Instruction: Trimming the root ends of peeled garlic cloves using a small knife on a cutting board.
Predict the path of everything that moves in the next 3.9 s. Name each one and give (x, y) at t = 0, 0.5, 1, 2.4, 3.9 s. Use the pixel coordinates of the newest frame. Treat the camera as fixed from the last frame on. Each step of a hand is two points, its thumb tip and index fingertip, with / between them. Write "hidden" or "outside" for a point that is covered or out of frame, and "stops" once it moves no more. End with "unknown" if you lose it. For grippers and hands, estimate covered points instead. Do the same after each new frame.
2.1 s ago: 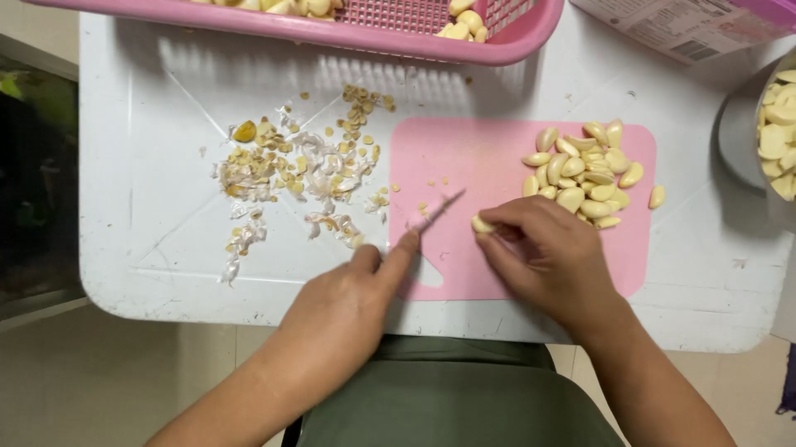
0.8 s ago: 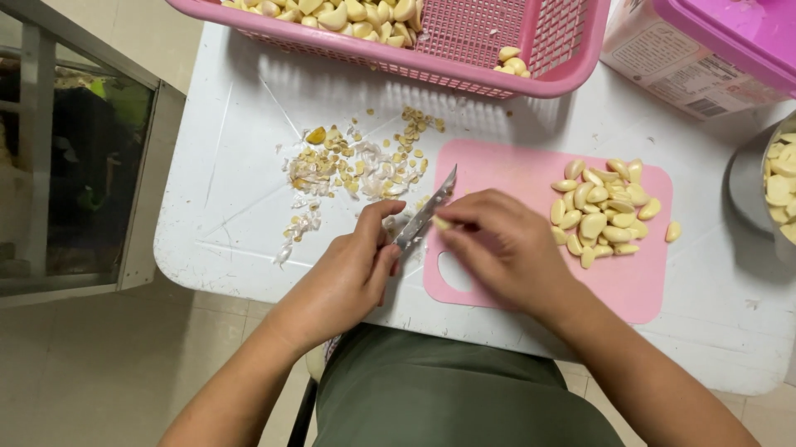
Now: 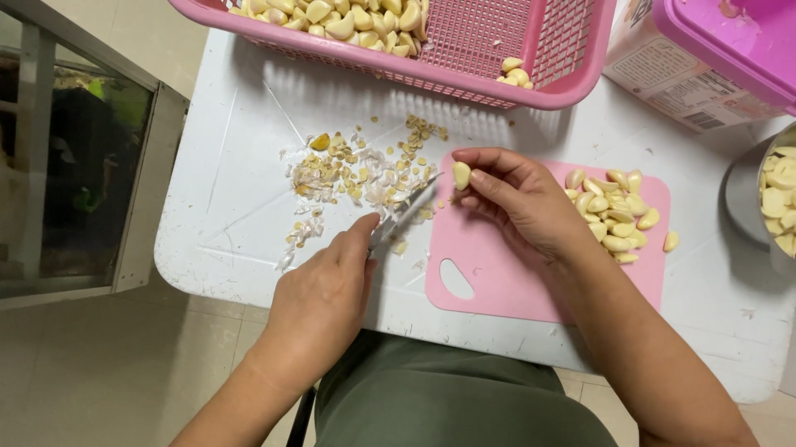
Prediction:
small paring knife: (396, 216) (402, 216) (390, 214) (499, 213) (504, 204)
peeled garlic clove: (461, 175) (416, 206) (446, 171) (485, 199) (482, 205)
left hand: (364, 267)/(372, 221) (351, 254)/(386, 199) (354, 271)/(358, 242) (441, 262)/(458, 240) (454, 244)/(474, 208)
right hand: (471, 177)/(457, 157) (418, 213)/(407, 192) (456, 173)/(443, 150) (497, 208)/(479, 181) (491, 218)/(474, 195)

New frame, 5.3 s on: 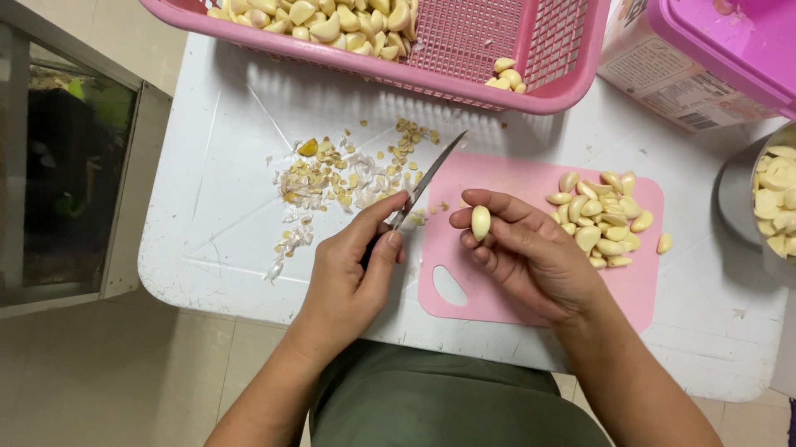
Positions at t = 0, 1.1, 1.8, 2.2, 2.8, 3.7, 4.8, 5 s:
small paring knife: (415, 195) (470, 237) (541, 228) (543, 228) (546, 218) stops
peeled garlic clove: (480, 222) (469, 48) stops
peeled garlic clove: (568, 183) (568, 183) (548, 198) (524, 217) (520, 218) stops
left hand: (395, 238)/(405, 200) (443, 281)/(444, 249) (503, 264)/(512, 219) (501, 259)/(513, 218) (489, 252)/(513, 220) stops
right hand: (492, 227)/(467, 198) (609, 176)/(586, 166) (561, 201)/(549, 185) (536, 235)/(527, 202) (532, 237)/(527, 208) (526, 239)/(533, 206) (523, 239)/(537, 193) (519, 240)/(535, 189)

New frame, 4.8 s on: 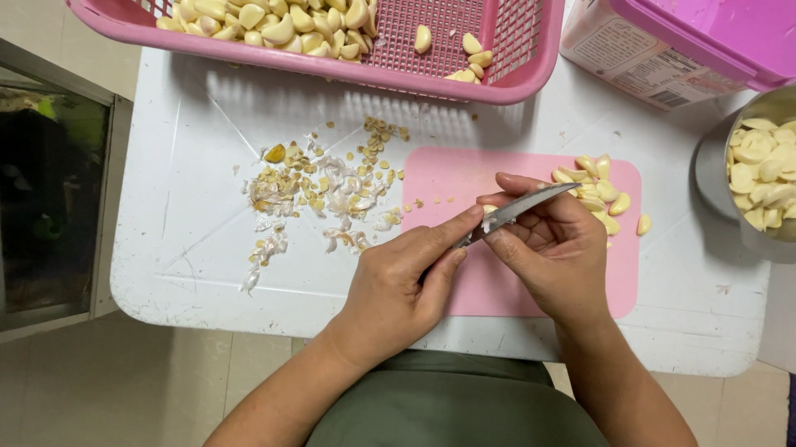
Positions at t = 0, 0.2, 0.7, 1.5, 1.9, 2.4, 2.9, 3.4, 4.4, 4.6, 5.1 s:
small paring knife: (506, 215) (504, 210) (490, 215) (469, 189) (502, 217) (488, 203) (474, 200) (504, 226) (505, 231) (514, 224) (465, 194)
left hand: (458, 253)/(476, 214) (457, 251)/(475, 212) (458, 256)/(477, 215) (441, 239)/(454, 201) (467, 249)/(484, 207) (454, 246)/(473, 212) (441, 246)/(459, 209) (470, 262)/(489, 222) (464, 265)/(484, 219) (461, 259)/(487, 220) (441, 236)/(455, 192)
right hand: (490, 232)/(502, 184) (486, 233)/(500, 181) (482, 234)/(495, 179) (494, 224)/(498, 183) (488, 229)/(498, 192) (498, 223)/(498, 192) (507, 231)/(510, 201) (499, 231)/(507, 195) (492, 235)/(499, 202) (488, 234)/(498, 199) (491, 228)/(499, 188)

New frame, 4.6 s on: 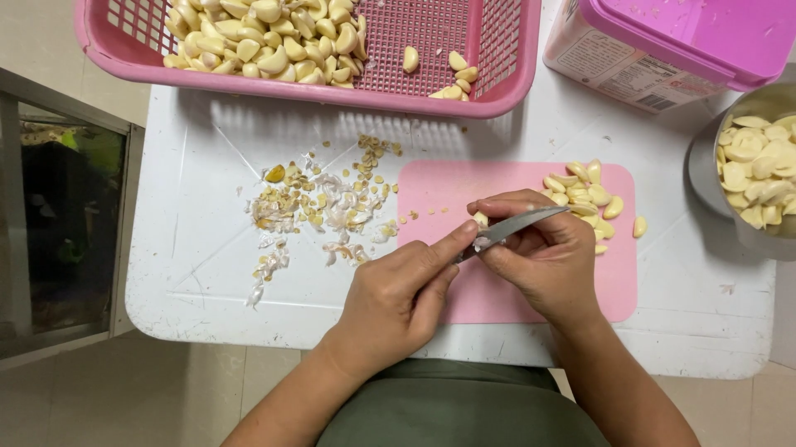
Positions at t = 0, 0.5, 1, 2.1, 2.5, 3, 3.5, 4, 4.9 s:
small paring knife: (498, 233) (450, 206) (483, 233) (395, 196) (372, 207) (385, 220) (402, 225) (464, 238) (488, 246)
peeled garlic clove: (410, 60) (410, 60) (410, 60) (410, 60) (411, 59) (373, 67) stops
peeled garlic clove: (480, 221) (480, 219) (485, 217) (460, 49) (447, 68) (435, 84) stops
peeled garlic clove: hidden hidden hidden hidden hidden (531, 191) (528, 187) (494, 208) (478, 236)
left hand: (449, 269)/(470, 231) (428, 248)/(441, 204) (452, 266)/(464, 220) (377, 244)/(389, 203) (355, 252)/(362, 225) (367, 256)/(374, 236) (384, 262)/(391, 243) (439, 270)/(450, 232) (447, 275)/(460, 237)
right hand: (477, 243)/(484, 209) (480, 238)/(486, 199) (483, 235)/(489, 204) (456, 50)/(434, 25) (404, 69)/(390, 75) (534, 185)/(529, 178) (535, 184)/(519, 172) (505, 208)/(491, 191) (477, 241)/(485, 214)

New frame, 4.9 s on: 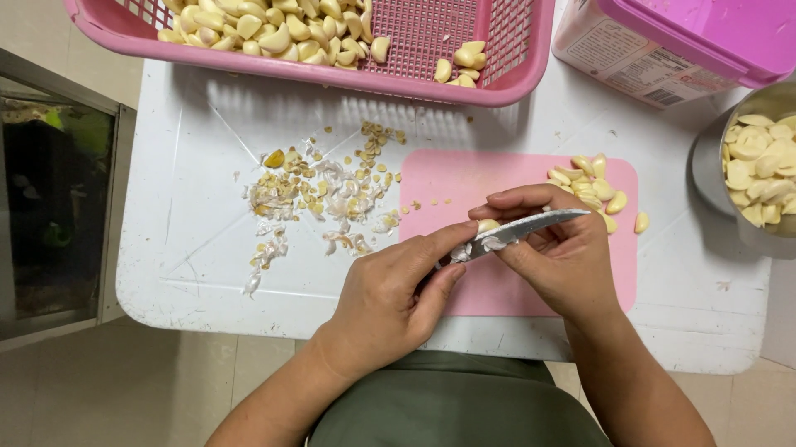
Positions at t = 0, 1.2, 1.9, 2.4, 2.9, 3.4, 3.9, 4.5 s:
small paring knife: (500, 237) (478, 217) (489, 230) (492, 224) (493, 229) (484, 222) (494, 234) (453, 203)
left hand: (456, 266)/(471, 228) (445, 254)/(464, 226) (454, 262)/(467, 222) (451, 260)/(470, 229) (457, 263)/(473, 223) (450, 255)/(469, 223) (455, 269)/(472, 228) (431, 241)/(444, 206)
right hand: (486, 233)/(495, 205) (491, 232)/(498, 181) (494, 229)/(497, 179) (489, 233)/(500, 177) (494, 232)/(501, 173) (487, 232)/(494, 176) (492, 233)/(498, 179) (487, 236)/(485, 202)

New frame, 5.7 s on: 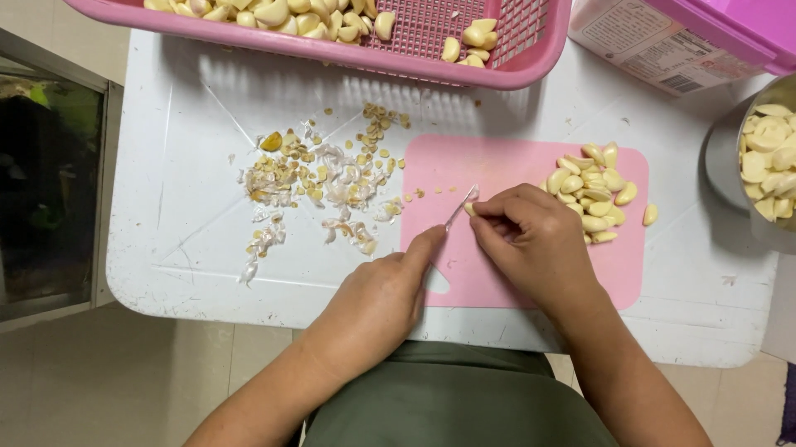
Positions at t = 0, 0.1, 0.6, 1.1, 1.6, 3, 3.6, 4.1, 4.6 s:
small paring knife: (453, 217) (454, 218) (457, 217) (403, 225) (366, 238) (480, 219) (483, 204) (504, 229) (510, 224)
peeled garlic clove: (470, 209) (471, 209) (471, 209) (488, 30) (472, 56) stops
peeled garlic clove: hidden hidden hidden (528, 202) (528, 202) (494, 215) (493, 218) (490, 220) (496, 218)
left hand: (415, 279)/(441, 234) (415, 283)/(441, 235) (410, 284)/(443, 232) (371, 271)/(381, 245) (308, 293)/(324, 274) (441, 263)/(451, 233) (447, 253)/(467, 218) (462, 268)/(480, 218) (463, 265)/(485, 222)
right hand: (476, 217)/(476, 212) (475, 216)/(477, 212) (475, 217)/(476, 211) (504, 44)/(498, 42) (537, 172)/(533, 168) (502, 223)/(493, 192) (491, 241)/(487, 188) (485, 242)/(491, 201) (483, 245)/(498, 208)

